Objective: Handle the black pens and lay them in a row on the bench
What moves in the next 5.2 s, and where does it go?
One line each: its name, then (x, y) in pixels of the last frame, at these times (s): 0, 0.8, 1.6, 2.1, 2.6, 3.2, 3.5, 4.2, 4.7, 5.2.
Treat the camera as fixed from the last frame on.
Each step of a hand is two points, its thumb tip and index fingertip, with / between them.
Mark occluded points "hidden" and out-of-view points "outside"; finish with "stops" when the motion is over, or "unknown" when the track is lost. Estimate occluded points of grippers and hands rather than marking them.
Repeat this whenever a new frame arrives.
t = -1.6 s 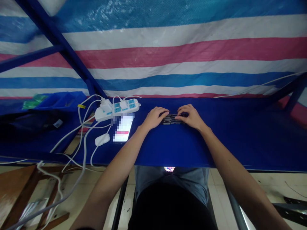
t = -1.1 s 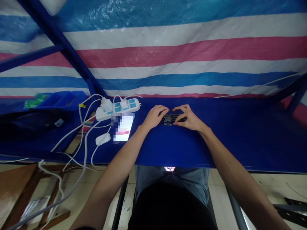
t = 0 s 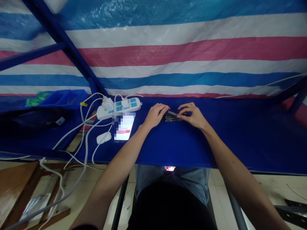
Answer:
black pen: (176, 114) (174, 110) (174, 111) (173, 112) (173, 109) (174, 109) (174, 109) (173, 110) (174, 110) (169, 107)
left hand: (168, 108)/(170, 110) (167, 110)/(168, 109) (169, 110)/(167, 111) (169, 109)/(166, 115) (167, 109)/(167, 110) (167, 108)/(167, 110) (167, 109)/(168, 108) (167, 109)/(168, 110) (168, 109)/(168, 109) (163, 103)/(164, 107)
right hand: (177, 117)/(178, 116) (179, 111)/(174, 112) (179, 112)/(174, 111) (179, 112)/(174, 112) (179, 111)/(174, 109) (179, 111)/(176, 110) (179, 110)/(176, 110) (178, 111)/(174, 109) (179, 111)/(175, 110) (183, 109)/(180, 108)

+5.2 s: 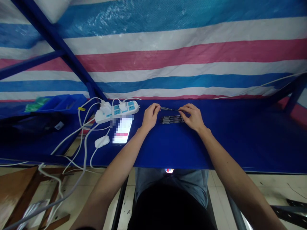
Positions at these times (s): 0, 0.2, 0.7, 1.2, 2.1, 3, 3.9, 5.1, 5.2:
black pen: (167, 109) (169, 113) (171, 114) (172, 114) (173, 113) (174, 109) (176, 109) (174, 115) (174, 115)
left hand: (160, 106)/(161, 110) (164, 109)/(161, 117) (168, 114)/(168, 113) (167, 112)/(165, 117) (167, 112)/(167, 113) (165, 109)/(164, 111) (166, 111)/(166, 112) (171, 128)/(172, 113) (171, 126)/(172, 114)
right hand: (180, 111)/(177, 111) (176, 113)/(174, 112) (175, 115)/(173, 115) (177, 114)/(175, 114) (176, 114)/(176, 114) (186, 103)/(182, 107) (195, 98)/(185, 108) (176, 118)/(177, 114) (174, 122)/(176, 115)

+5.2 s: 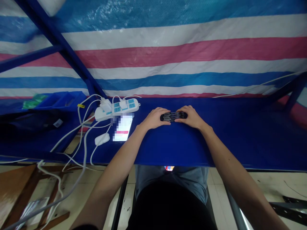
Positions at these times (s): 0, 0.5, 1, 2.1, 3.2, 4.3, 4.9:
black pen: (174, 119) (173, 120) (173, 119) (174, 111) (172, 110) (169, 108) (166, 105)
left hand: (171, 124)/(172, 112) (171, 123)/(172, 113) (172, 122)/(173, 112) (167, 110)/(167, 109) (165, 107)/(163, 115) (162, 104)/(161, 113) (157, 102)/(159, 105)
right hand: (174, 120)/(176, 113) (174, 124)/(177, 121) (175, 122)/(176, 121) (179, 112)/(174, 110) (176, 112)/(173, 112) (179, 110)/(176, 110) (183, 109)/(181, 108)

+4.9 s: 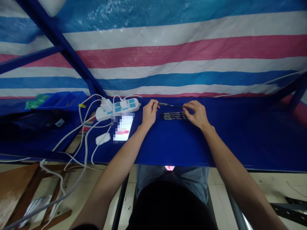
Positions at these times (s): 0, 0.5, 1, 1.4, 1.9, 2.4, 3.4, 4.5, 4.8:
black pen: (166, 105) (166, 104) (165, 106) (168, 108) (173, 110) stops
left hand: (157, 102)/(159, 105) (156, 101)/(159, 105) (159, 103)/(161, 106) (162, 104)/(161, 113) (167, 109)/(166, 112) (169, 113)/(168, 112) (168, 110)/(169, 110) (168, 111)/(169, 111) (169, 111)/(169, 113)
right hand: (184, 108)/(182, 108) (184, 108)/(182, 108) (183, 109)/(180, 109) (182, 109)/(179, 109) (178, 112)/(176, 111) (177, 112)/(175, 113) (179, 111)/(179, 111) stops

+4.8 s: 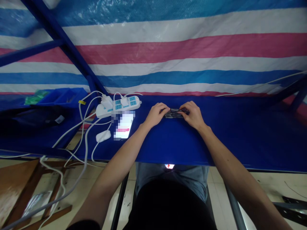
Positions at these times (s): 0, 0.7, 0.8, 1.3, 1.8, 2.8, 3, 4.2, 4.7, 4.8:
black pen: (175, 109) (175, 110) (175, 111) (175, 111) (175, 112) (178, 104) (177, 105) (176, 110) stops
left hand: (170, 109)/(170, 111) (170, 110)/(170, 112) (170, 110)/(170, 113) (171, 112)/(171, 110) (170, 111)/(171, 113) (166, 106)/(167, 105) (167, 107)/(168, 106) (167, 110)/(168, 108) (173, 119)/(174, 110) (174, 120)/(175, 109)
right hand: (179, 111)/(179, 111) (178, 112)/(179, 112) (178, 112)/(179, 112) (178, 112)/(179, 112) (179, 112)/(180, 113) (200, 93)/(185, 101) (195, 97)/(188, 103) (181, 109)/(180, 108) (175, 119)/(175, 113) (176, 117)/(176, 109)

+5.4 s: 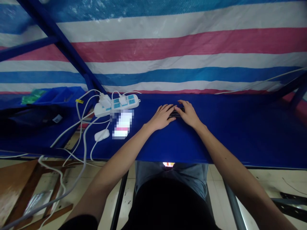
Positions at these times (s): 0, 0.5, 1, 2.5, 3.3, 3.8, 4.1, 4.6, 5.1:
black pen: (175, 116) (175, 117) (173, 110) (172, 107) (172, 106) (171, 107) (171, 107) (167, 101) (170, 106)
left hand: (175, 118)/(177, 107) (171, 118)/(170, 116) (171, 110)/(170, 110) (167, 104)/(165, 109) (167, 105)/(166, 107) (165, 104)/(165, 110) (166, 104)/(164, 110) (159, 99)/(161, 102) (164, 102)/(162, 110)
right hand: (176, 107)/(176, 101) (186, 101)/(187, 97) (174, 111)/(173, 109) (177, 108)/(173, 107) (178, 108)/(174, 107) (178, 108)/(174, 107) (178, 109)/(173, 107) (185, 104)/(181, 104) (179, 107)/(176, 106)

